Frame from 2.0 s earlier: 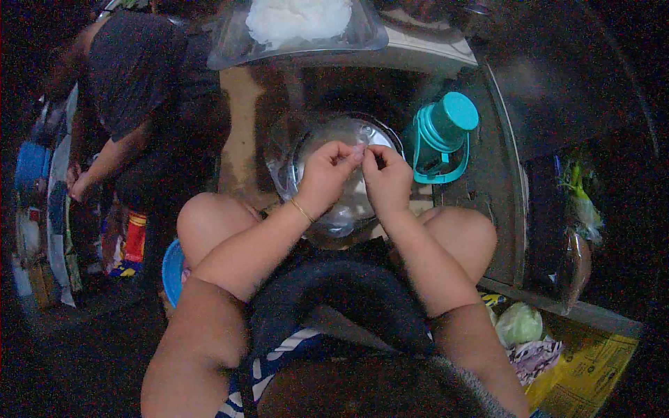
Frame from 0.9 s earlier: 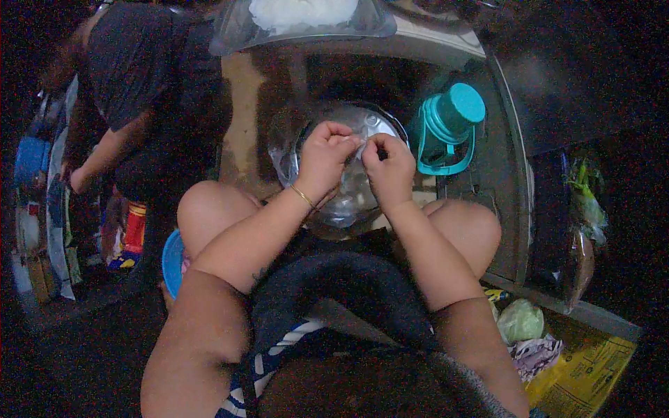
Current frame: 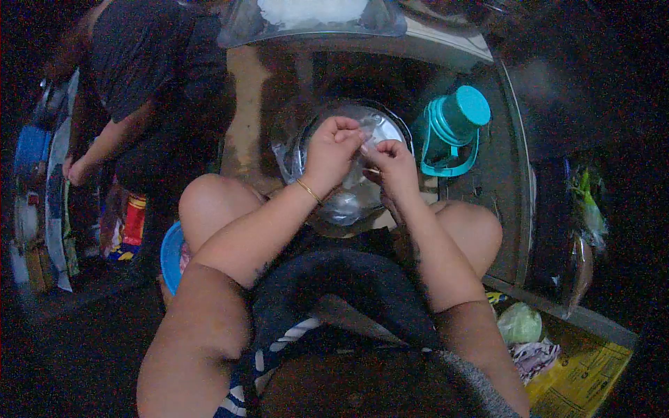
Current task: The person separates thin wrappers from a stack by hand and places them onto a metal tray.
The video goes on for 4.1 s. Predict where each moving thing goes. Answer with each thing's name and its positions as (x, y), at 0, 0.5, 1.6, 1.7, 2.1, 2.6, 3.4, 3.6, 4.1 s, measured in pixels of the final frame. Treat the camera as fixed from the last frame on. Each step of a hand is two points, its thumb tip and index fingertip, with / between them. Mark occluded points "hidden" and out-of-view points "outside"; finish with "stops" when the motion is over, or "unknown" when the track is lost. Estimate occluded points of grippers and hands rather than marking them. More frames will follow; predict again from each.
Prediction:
thin white wrapper: (367, 144) (359, 148) (359, 164) (359, 164) (360, 152) (364, 160) (363, 157) (363, 153) (361, 148)
left hand: (363, 135)/(356, 126) (353, 134)/(351, 125) (362, 152)/(346, 152) (360, 154)/(347, 152) (364, 152)/(356, 148) (363, 150)/(355, 153) (355, 134)/(351, 140) (355, 131)/(353, 137) (349, 129)/(347, 137)

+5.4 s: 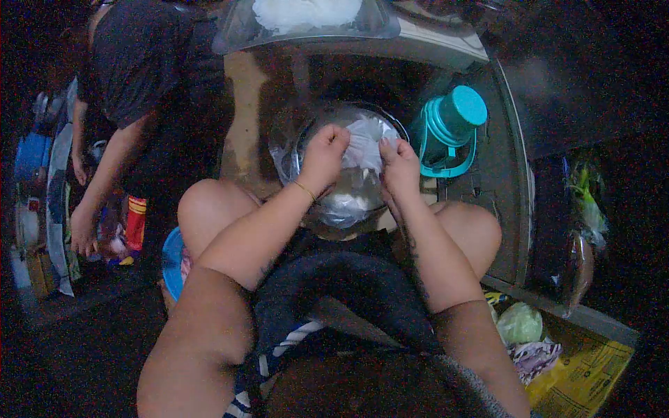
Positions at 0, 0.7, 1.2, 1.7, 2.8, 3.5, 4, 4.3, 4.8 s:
thin white wrapper: (365, 144) (361, 149) (353, 145) (347, 144) (368, 145) (376, 139) (370, 150) (368, 157) (363, 165)
left hand: (350, 135)/(348, 141) (353, 134)/(351, 134) (340, 120)/(335, 121) (322, 107)/(354, 125) (350, 124)/(352, 123) (381, 149)/(381, 145) (368, 139)/(365, 138) (359, 136)/(349, 143) (355, 129)/(353, 132)
right hand: (380, 143)/(381, 146) (351, 162)/(352, 162) (362, 162)/(366, 155) (374, 133)/(367, 129) (393, 140)/(393, 139) (390, 141)/(390, 139) (386, 137)/(383, 139) (379, 142)/(382, 144) (367, 152)/(362, 146)

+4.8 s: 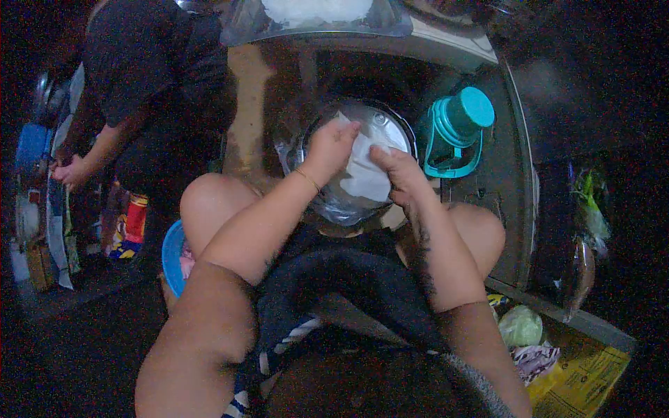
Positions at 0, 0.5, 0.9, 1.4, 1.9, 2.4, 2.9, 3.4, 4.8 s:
thin white wrapper: (365, 163) (368, 146) (376, 142) (375, 142) (378, 139) (381, 137) (383, 138) (397, 143) (390, 170)
left hand: (358, 125)/(355, 129) (368, 144)/(353, 142) (368, 136)/(353, 129) (363, 132)/(349, 127) (358, 127)/(345, 122) (357, 125)/(342, 120) (351, 123)/(337, 115) (350, 126)/(340, 118) (417, 150)/(439, 156)
right hand: (370, 150)/(365, 144) (378, 146)/(377, 147) (390, 141)/(392, 139) (400, 134)/(402, 133) (408, 131)/(408, 131) (419, 128)/(419, 126) (425, 129)/(425, 127) (444, 135)/(440, 136) (446, 154)/(437, 145)

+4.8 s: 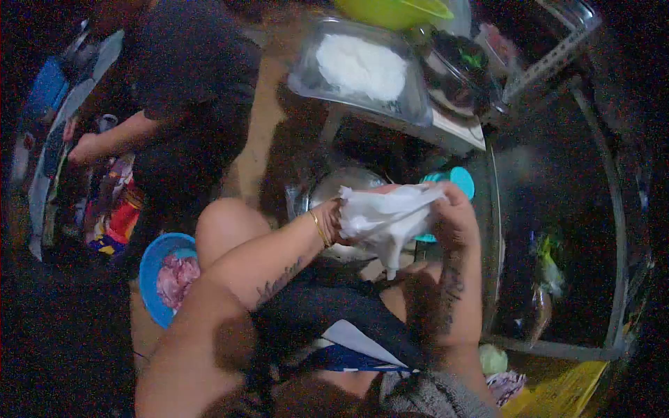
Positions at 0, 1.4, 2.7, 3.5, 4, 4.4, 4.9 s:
thin white wrapper: (389, 214) (323, 71) stops
thin white wrapper: hidden (360, 171) (349, 165) (346, 174) (347, 175) (347, 181) (347, 174)
left hand: (409, 192)/(428, 199) (356, 172)/(352, 161) (351, 158)/(349, 159) (338, 168)/(338, 172) (346, 174)/(342, 172) (346, 168)/(342, 168) (343, 160)/(339, 161)
right hand: (435, 198)/(428, 189) (450, 116)/(453, 111) (349, 172)/(357, 167) (360, 171)/(353, 176) (353, 171)/(356, 176) (359, 165)/(362, 172) (359, 162)/(360, 170)

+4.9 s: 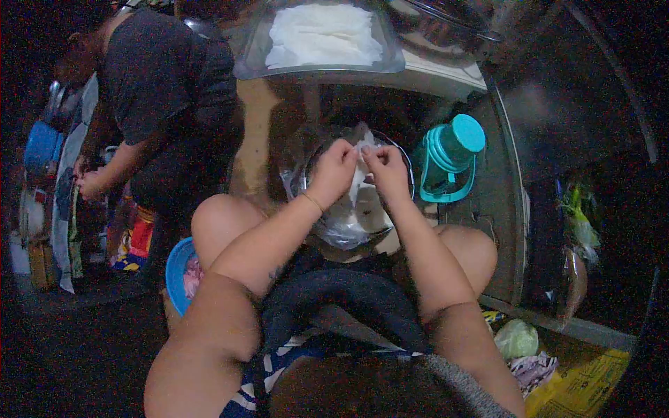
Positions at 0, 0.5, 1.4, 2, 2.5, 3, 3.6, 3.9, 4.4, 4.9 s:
thin white wrapper: (361, 165) (363, 168) (367, 166) (361, 175) (361, 179) (364, 175) (354, 152) (346, 154) (378, 147) (368, 143)
left hand: (354, 151)/(351, 154) (360, 149)/(358, 151) (363, 157)/(356, 157) (354, 149)/(350, 153) (355, 149)/(351, 154) (354, 146)/(350, 154) (346, 133)/(351, 140) (315, 128)/(331, 128) (368, 161)/(367, 148) (371, 167)/(363, 140)
right hand: (370, 152)/(372, 161) (372, 154)/(376, 159) (370, 154)/(376, 153) (375, 153)/(376, 153) (374, 148)/(374, 154) (382, 143)/(376, 147) (391, 133)/(385, 136) (389, 143)/(379, 135) (379, 155)/(378, 144) (371, 155)/(371, 133)

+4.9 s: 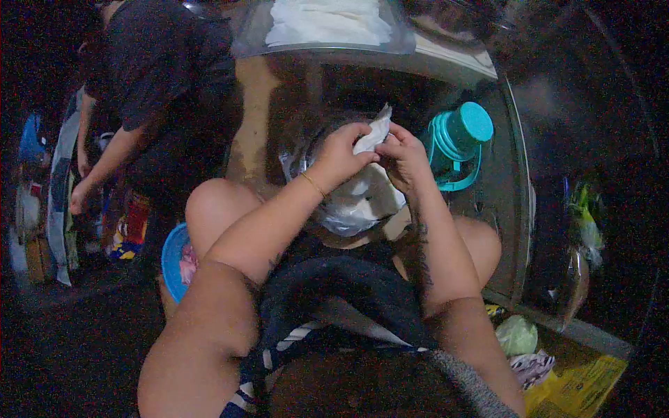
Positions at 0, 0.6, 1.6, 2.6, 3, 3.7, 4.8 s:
thin white wrapper: (374, 134) (366, 143) (369, 148) (369, 154) (363, 143) (364, 161) (363, 162)
left hand: (376, 159)/(368, 130) (360, 136)/(353, 134) (355, 135)/(350, 135) (363, 136)/(364, 142) (346, 134)/(344, 140) (359, 135)/(354, 140) (314, 141)/(311, 146)
right hand: (378, 147)/(377, 124) (375, 146)/(378, 126) (384, 139)/(382, 140) (380, 143)/(383, 146) (383, 151)/(383, 153) (377, 143)/(376, 145) (419, 149)/(421, 153)

